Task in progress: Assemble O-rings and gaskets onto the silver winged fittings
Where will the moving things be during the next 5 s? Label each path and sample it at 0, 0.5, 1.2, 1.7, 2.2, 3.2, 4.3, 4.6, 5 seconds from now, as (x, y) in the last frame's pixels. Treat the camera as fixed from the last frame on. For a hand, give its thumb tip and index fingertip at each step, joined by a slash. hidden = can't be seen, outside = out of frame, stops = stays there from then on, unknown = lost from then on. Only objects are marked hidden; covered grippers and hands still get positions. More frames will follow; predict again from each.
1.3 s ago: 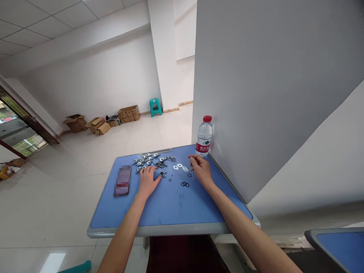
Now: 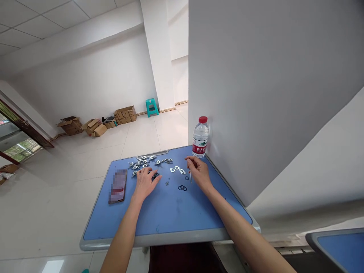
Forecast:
small blue-handled screwdriver: (190, 174) (188, 175) (188, 176) (191, 163) stops
silver winged fitting with black center: hidden (145, 182) (149, 195) (166, 197) stops
left hand: (158, 174)/(158, 170) (146, 184)/(145, 181) (145, 196)/(147, 199) (160, 197)/(162, 198) (161, 198)/(161, 200) (161, 199)/(162, 198) (158, 200)/(163, 198) stops
right hand: (187, 159)/(184, 161) (185, 162)/(183, 163) (184, 163)/(181, 164) (182, 165)/(180, 166) (180, 168)/(180, 171) (186, 165)/(185, 168) (183, 169)/(184, 168) (183, 169)/(183, 168) (187, 167)/(185, 169)

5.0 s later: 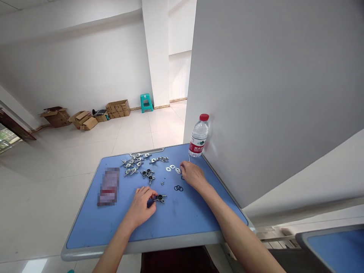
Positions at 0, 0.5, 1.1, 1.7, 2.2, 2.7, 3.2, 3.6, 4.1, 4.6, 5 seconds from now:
silver winged fitting: (154, 161) (154, 161) (154, 161) (154, 161) (154, 161) (153, 162) (152, 165) (146, 163) stops
small silver lever piece: hidden hidden hidden hidden hidden hidden hidden hidden hidden (161, 165) (159, 194)
left hand: (151, 202)/(158, 200) (151, 202)/(158, 199) (151, 202)/(158, 199) (149, 203)/(158, 199) (144, 193)/(152, 193) (142, 192)/(150, 192) (143, 191)/(150, 192) (142, 191)/(149, 192) (143, 191)/(149, 192) (156, 201)/(158, 195) (157, 199)/(159, 199)
right hand: (183, 167)/(180, 169) (178, 170)/(179, 169) (179, 171)/(179, 170) (178, 170)/(178, 169) (169, 166)/(167, 168) (151, 163)/(153, 161) (154, 164)/(157, 163) (151, 155)/(153, 154) (156, 160)/(157, 156) (160, 164)/(160, 167) (164, 189)/(160, 195)

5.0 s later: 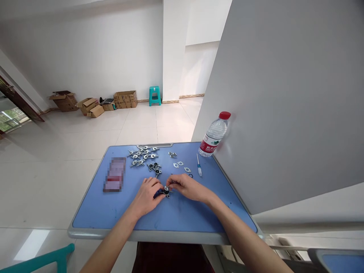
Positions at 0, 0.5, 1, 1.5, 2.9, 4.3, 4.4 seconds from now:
black rubber O-ring: (188, 186) (188, 186) (188, 186) (188, 186) (190, 186) (167, 191) (167, 192)
right hand: (172, 184)/(167, 189) (171, 186)/(165, 191) (176, 190)/(169, 195) (194, 167)/(190, 170) (192, 186)/(192, 187) (174, 179)/(172, 183) (175, 178)/(172, 182)

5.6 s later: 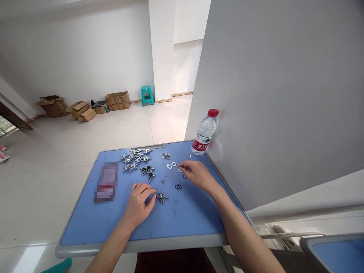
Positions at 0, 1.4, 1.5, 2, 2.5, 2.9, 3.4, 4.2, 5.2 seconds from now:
silver oval gasket: (183, 168) (196, 180) (196, 180) (198, 181) (204, 189) (205, 189) (202, 185) (156, 180) (160, 192)
left hand: (153, 193)/(158, 193) (151, 173)/(155, 173) (151, 173)/(155, 173) (151, 172)/(155, 173) (150, 172)/(153, 172) (151, 173)/(155, 174) (151, 174)/(155, 174) (155, 178)/(157, 193) (160, 198)/(162, 181)
right hand: (182, 168)/(178, 170) (190, 169)/(189, 171) (194, 172)/(193, 173) (199, 182)/(195, 181) (206, 187)/(206, 185) (206, 188)/(206, 189) (200, 182)/(202, 188) (165, 177)/(158, 177) (168, 189)/(164, 192)

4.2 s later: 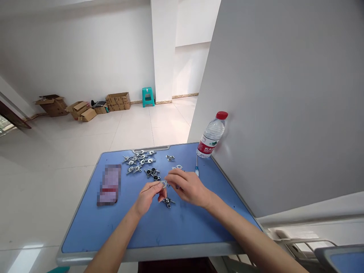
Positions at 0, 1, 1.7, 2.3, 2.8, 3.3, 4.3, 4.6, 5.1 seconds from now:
silver oval gasket: (164, 184) (167, 196) (168, 200) (169, 200) (169, 201) stops
left hand: (164, 182)/(165, 198) (167, 203)/(168, 185) (168, 201)/(169, 198) (171, 201)/(169, 197) (169, 199)/(169, 199) (169, 200)/(169, 203) stops
right hand: (173, 180)/(165, 181) (175, 193)/(170, 197) (176, 200)/(178, 202) (177, 203)/(182, 206) (178, 201)/(182, 207) (178, 200)/(183, 210) stops

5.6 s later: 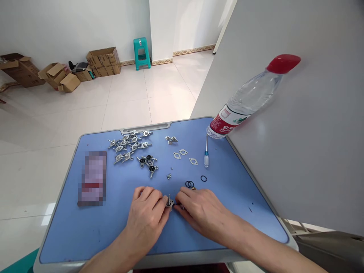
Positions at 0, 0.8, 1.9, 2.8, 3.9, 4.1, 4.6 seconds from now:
right hand: (180, 200)/(185, 211) (180, 201)/(183, 208) (182, 201)/(182, 208) (181, 201)/(183, 209) (181, 202)/(182, 208) (179, 202)/(176, 204) (181, 201)/(174, 202)

